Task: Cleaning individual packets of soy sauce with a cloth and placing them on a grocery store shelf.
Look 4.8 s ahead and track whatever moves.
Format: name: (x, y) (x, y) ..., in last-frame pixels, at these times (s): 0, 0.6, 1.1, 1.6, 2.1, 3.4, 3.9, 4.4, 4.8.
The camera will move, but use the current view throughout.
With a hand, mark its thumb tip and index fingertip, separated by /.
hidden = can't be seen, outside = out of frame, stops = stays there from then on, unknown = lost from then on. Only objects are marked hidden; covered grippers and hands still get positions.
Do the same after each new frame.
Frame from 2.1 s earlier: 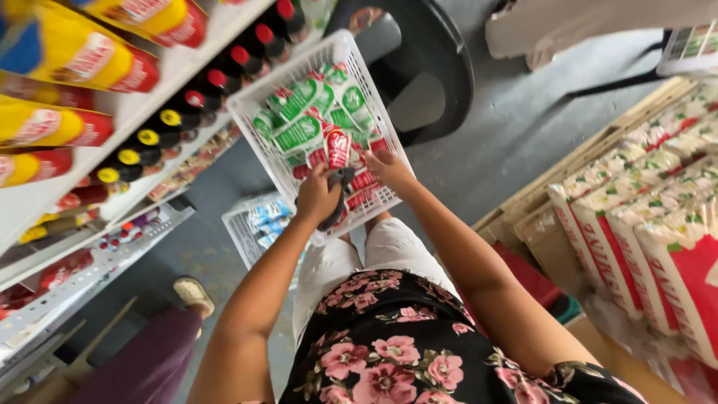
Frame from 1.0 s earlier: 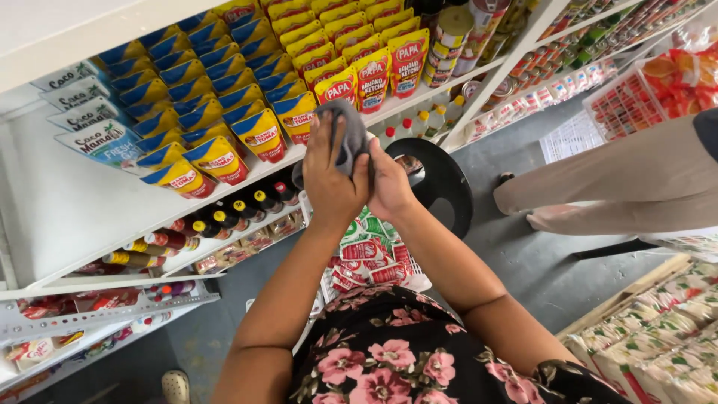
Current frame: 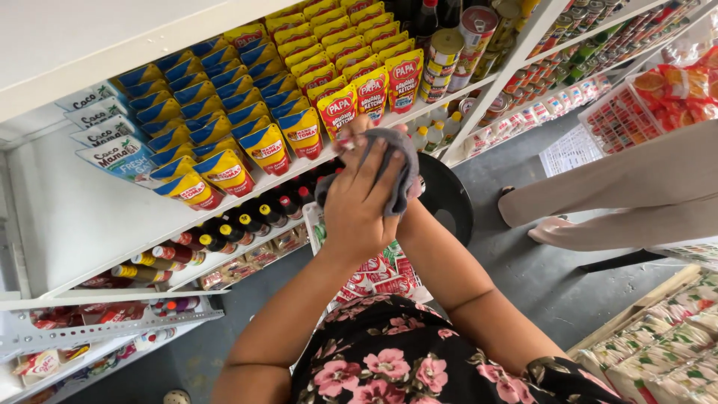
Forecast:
grey cloth: (387, 166) (307, 198) (337, 57) outside outside outside outside (345, 201) (352, 240)
red soy sauce packet: (413, 186) (372, 130) (355, 127) outside outside outside hidden hidden hidden
left hand: (400, 195)/(396, 153) (315, 202)/(307, 174) (339, 62)/(326, 28) unknown
right hand: (402, 128)/(363, 140) (414, 80)/(388, 92) outside/(362, 2) outside outside outside outside (369, 191)/(370, 177) (390, 211)/(391, 201)

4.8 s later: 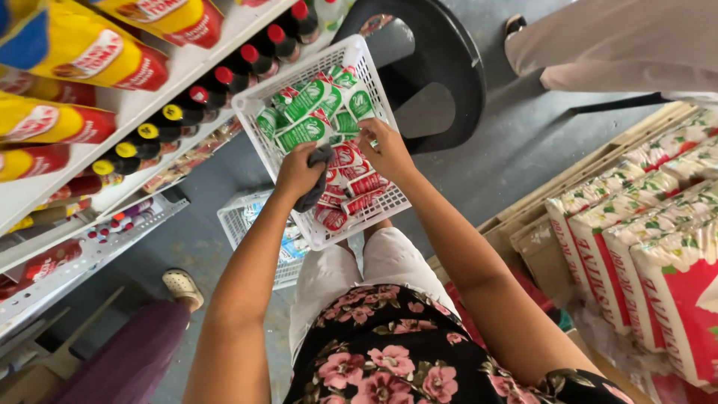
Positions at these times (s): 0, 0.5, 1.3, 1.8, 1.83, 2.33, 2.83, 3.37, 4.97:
grey cloth: (316, 174) (345, 164) (272, 175) (257, 165) (253, 169) (245, 237) (354, 288) (274, 244) hidden
red soy sauce packet: hidden hidden (316, 142) (318, 132) (315, 132) (305, 168) (413, 235) (350, 163) hidden
left hand: (323, 162)/(319, 147) (344, 161)/(338, 150) (274, 166)/(262, 142) (305, 190)/(261, 152) (303, 192)/(256, 158) (257, 246)/(231, 227) (370, 316)/(363, 279) (295, 262)/(261, 232) unknown
right hand: (360, 140)/(360, 124) (368, 142)/(371, 132) (334, 124)/(304, 101) (316, 137)/(266, 131) (312, 139)/(264, 129) (359, 120)/(275, 132) (380, 204)/(334, 146) (434, 100)/(357, 174) unknown

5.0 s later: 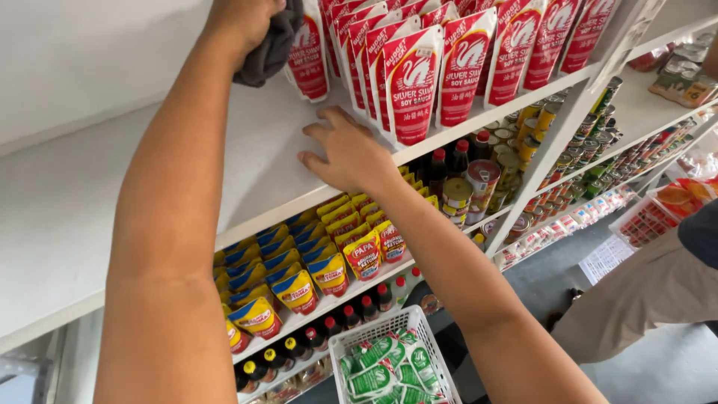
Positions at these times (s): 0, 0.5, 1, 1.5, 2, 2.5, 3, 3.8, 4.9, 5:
grey cloth: (269, 47) (281, 50) (272, 69) (261, 93) (357, 237) (365, 320) (386, 379) (397, 342) (382, 322) (388, 333)
red soy sauce packet: hidden hidden hidden hidden hidden hidden hidden (399, 313) (404, 282) (413, 284)
left hand: outside (293, 3)/(282, 3) unknown
right hand: (303, 159)/(307, 132) (299, 167)/(307, 138) (302, 160)/(310, 133) (308, 144)/(314, 124) (369, 232)/(375, 217) (398, 300)/(397, 288) (408, 326)/(405, 318) (402, 312)/(391, 304) (431, 258)/(407, 256) (437, 256)/(411, 256)

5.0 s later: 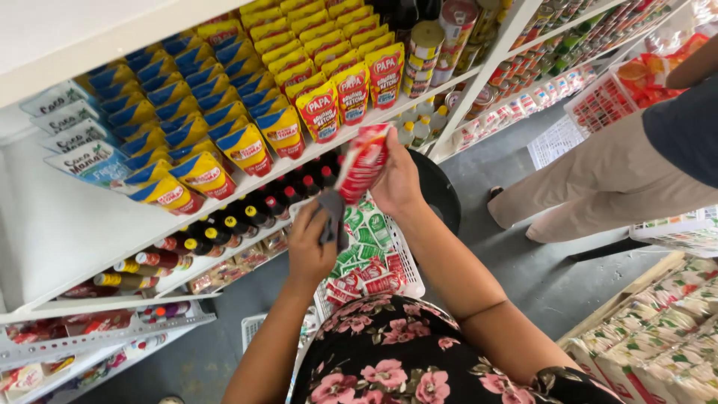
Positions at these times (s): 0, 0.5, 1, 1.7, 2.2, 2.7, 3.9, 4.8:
grey cloth: (331, 215) (387, 162) (354, 198) (304, 64) outside outside outside (313, 191)
red soy sauce packet: (363, 164) (414, 173) (384, 155) (341, 85) outside outside outside hidden
left hand: (328, 228)/(324, 206) (402, 194)/(395, 147) (359, 220)/(351, 192) (306, 42)/(293, 40) unknown
right hand: (395, 131)/(364, 130) (380, 138)/(331, 118) (418, 104)/(384, 131) (424, 15)/(357, 23) outside outside outside (362, 178)/(363, 172)

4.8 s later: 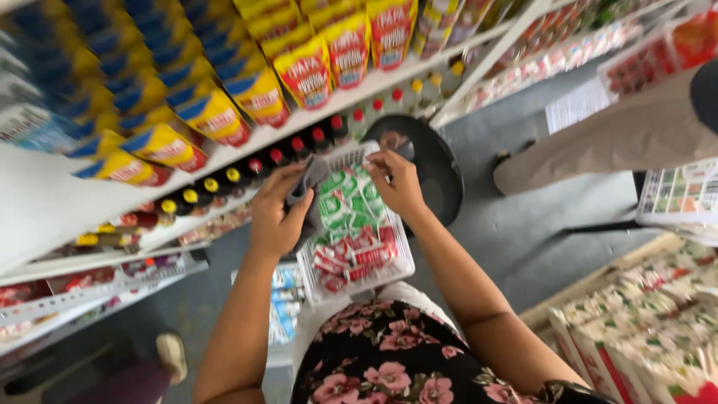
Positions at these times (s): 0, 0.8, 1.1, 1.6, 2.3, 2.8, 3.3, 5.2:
grey cloth: (310, 191) (361, 250) (367, 233) (339, 220) (334, 161) (325, 229) (378, 179) outside
red soy sauce packet: hidden hidden hidden (370, 163) (363, 148) (391, 178) hidden outside
left hand: (310, 192)/(307, 172) (366, 248)/(366, 242) (367, 233)/(363, 230) (341, 212)/(345, 199) (353, 177)/(334, 145) (329, 236)/(326, 214) (398, 207)/(377, 155) outside
right hand: (369, 166)/(371, 159) (384, 204)/(382, 197) (386, 202)/(384, 195) (389, 157)/(369, 150) (369, 149)/(349, 131) (413, 124)/(368, 125) (367, 128)/(305, 116) outside

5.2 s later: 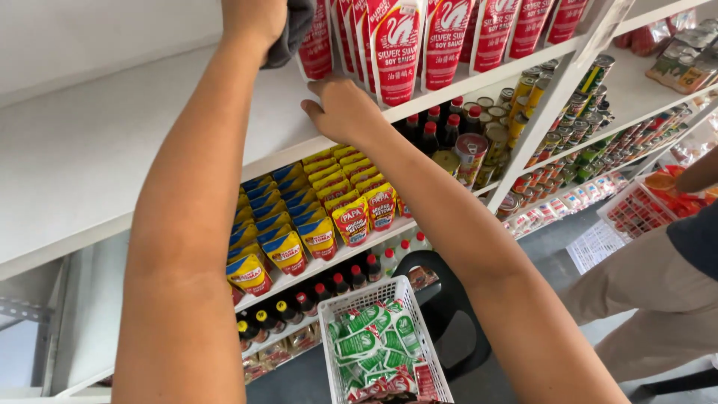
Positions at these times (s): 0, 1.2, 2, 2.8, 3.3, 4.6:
grey cloth: (289, 31) (257, 75) (355, 298) (341, 358) (377, 301) (361, 265)
left hand: outside (248, 32)/(251, 42) (356, 295)/(352, 286) (367, 352)/(364, 351) (375, 309)/(373, 295) (366, 262)/(365, 245)
right hand: (303, 104)/(310, 85) (356, 120)/(353, 107) (388, 288)/(387, 286) (399, 327)/(399, 325) (403, 275)/(382, 279) (378, 254)/(373, 263)

